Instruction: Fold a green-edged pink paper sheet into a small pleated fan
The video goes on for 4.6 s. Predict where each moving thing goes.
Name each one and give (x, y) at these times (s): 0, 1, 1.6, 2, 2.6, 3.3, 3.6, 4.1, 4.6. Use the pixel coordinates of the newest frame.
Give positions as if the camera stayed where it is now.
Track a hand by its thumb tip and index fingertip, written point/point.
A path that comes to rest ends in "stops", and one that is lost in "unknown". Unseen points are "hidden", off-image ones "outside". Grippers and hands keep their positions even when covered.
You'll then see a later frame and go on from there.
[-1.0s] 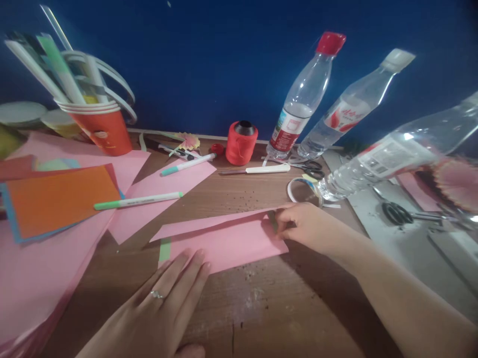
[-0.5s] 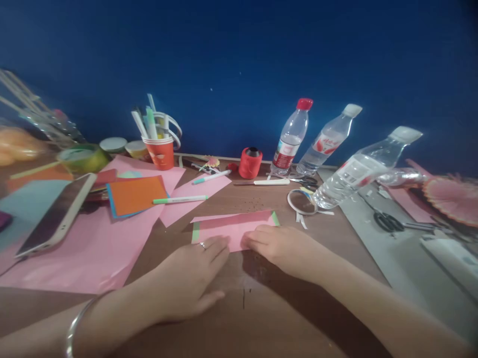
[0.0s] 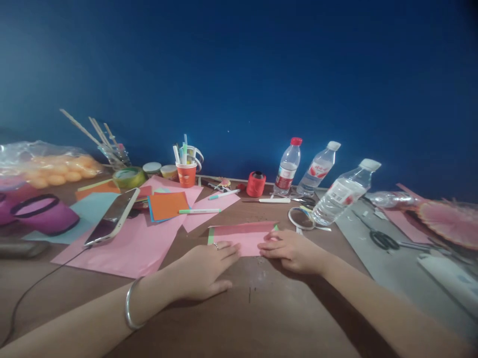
left hand: (229, 286)/(243, 255) (201, 271)/(211, 261) (230, 242)/(236, 239) (225, 250)/(229, 256) (219, 262)/(224, 272) (217, 265)/(226, 275) (215, 263)/(226, 270) (217, 262)/(229, 265) (219, 260)/(225, 269)
right hand: (278, 257)/(260, 257) (294, 258)/(286, 260) (270, 247)/(266, 237) (264, 248)/(264, 251) (261, 255)/(262, 264) (264, 254)/(268, 264) (265, 252)/(263, 257) (267, 251)/(264, 257) (267, 256)/(267, 265)

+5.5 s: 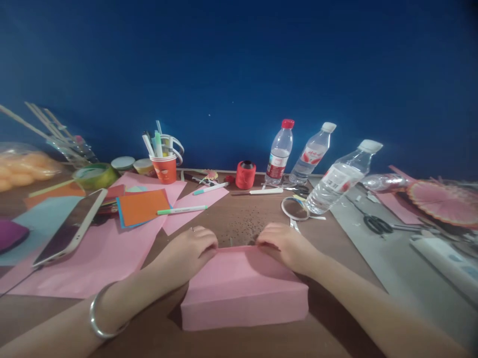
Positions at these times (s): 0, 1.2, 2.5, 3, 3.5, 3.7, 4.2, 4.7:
green-edged pink paper sheet: (243, 283) (242, 289) (239, 291) (242, 291) (242, 290) (242, 290) (240, 292) (242, 228)
left hand: (214, 246)/(215, 253) (212, 259)/(227, 258) unknown
right hand: (261, 245)/(259, 250) (259, 253)/(261, 261) (255, 257)/(239, 253) (264, 255)/(269, 259) (278, 249)/(293, 255) (274, 248)/(282, 248) (259, 255)/(260, 260) (284, 263)/(275, 271)

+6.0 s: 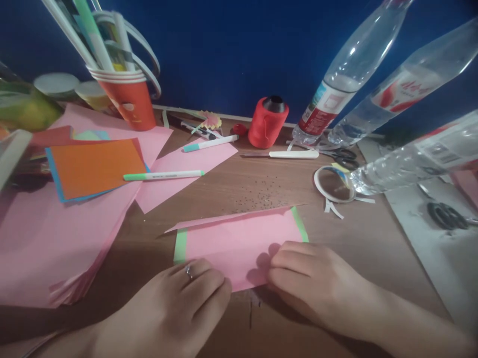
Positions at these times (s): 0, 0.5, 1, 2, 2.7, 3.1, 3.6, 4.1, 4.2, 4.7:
green-edged pink paper sheet: (239, 250) (240, 244) (239, 247) (240, 247) (247, 240) (245, 242) (244, 239) (243, 238) (243, 238) (244, 228)
left hand: (210, 296)/(227, 301) (200, 278)/(229, 288) (208, 293)/(228, 291) (205, 290)/(228, 286) (223, 272)/(228, 260) (220, 264)/(224, 256) (220, 264)/(218, 258) (216, 264)/(212, 260) (214, 262)/(216, 254) (214, 263)/(212, 261)
right hand: (275, 281)/(286, 294) (272, 268)/(281, 286) (282, 272)/(281, 284) (280, 274)/(266, 275) (278, 263)/(281, 272) (271, 269)/(270, 263) (270, 264)/(273, 261) (273, 262)/(265, 247) (274, 259)/(265, 248) (281, 255)/(274, 253)

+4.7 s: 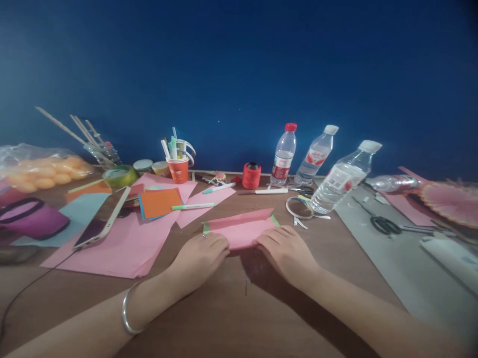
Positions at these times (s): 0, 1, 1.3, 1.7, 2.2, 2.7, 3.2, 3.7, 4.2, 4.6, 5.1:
green-edged pink paper sheet: (241, 230) (246, 278) (243, 269) (242, 260) (237, 255) (237, 256) (240, 260) (238, 229) (239, 230) (244, 223) (245, 220)
left hand: (224, 249)/(223, 254) (224, 244)/(226, 249) (218, 237)/(222, 241) (219, 237)/(222, 235) (214, 227)/(214, 237) (215, 228)/(212, 237) (217, 239)/(214, 245) (216, 226)/(217, 229) (217, 235)/(220, 221) (221, 241)/(221, 220) unknown
right hand: (263, 244)/(260, 247) (265, 245)/(262, 247) (269, 235)/(264, 237) (271, 222)/(270, 213) (266, 230)/(264, 231) (267, 231)/(265, 233) (270, 229)/(270, 230) (280, 214)/(271, 221) (262, 237)/(256, 230) (269, 225)/(265, 222) (270, 224)/(269, 224)

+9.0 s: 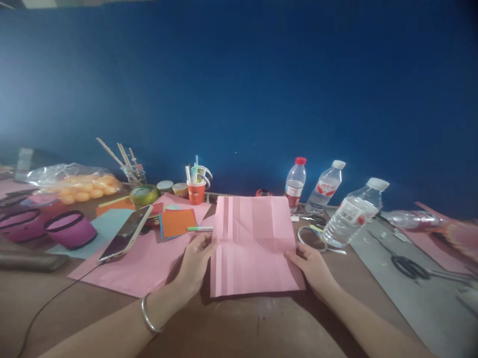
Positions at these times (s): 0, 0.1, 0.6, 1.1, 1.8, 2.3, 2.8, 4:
green-edged pink paper sheet: (255, 245) (254, 250) (253, 251) (253, 251) (236, 220) (243, 219) (242, 220) (252, 249)
left hand: (219, 241)/(219, 242) (219, 241)/(221, 241) (218, 238)/(221, 239) (218, 238)/(219, 247) (225, 245)/(222, 228) (232, 255)/(231, 253) (230, 250)/(232, 252) (226, 243)/(234, 243)
right hand: (285, 252)/(283, 249) (284, 253)/(282, 251) (284, 253)/(282, 253) (285, 253)/(282, 251) (296, 245)/(284, 252) (277, 256)/(281, 270) (280, 256)/(288, 253) (302, 246)/(296, 232)

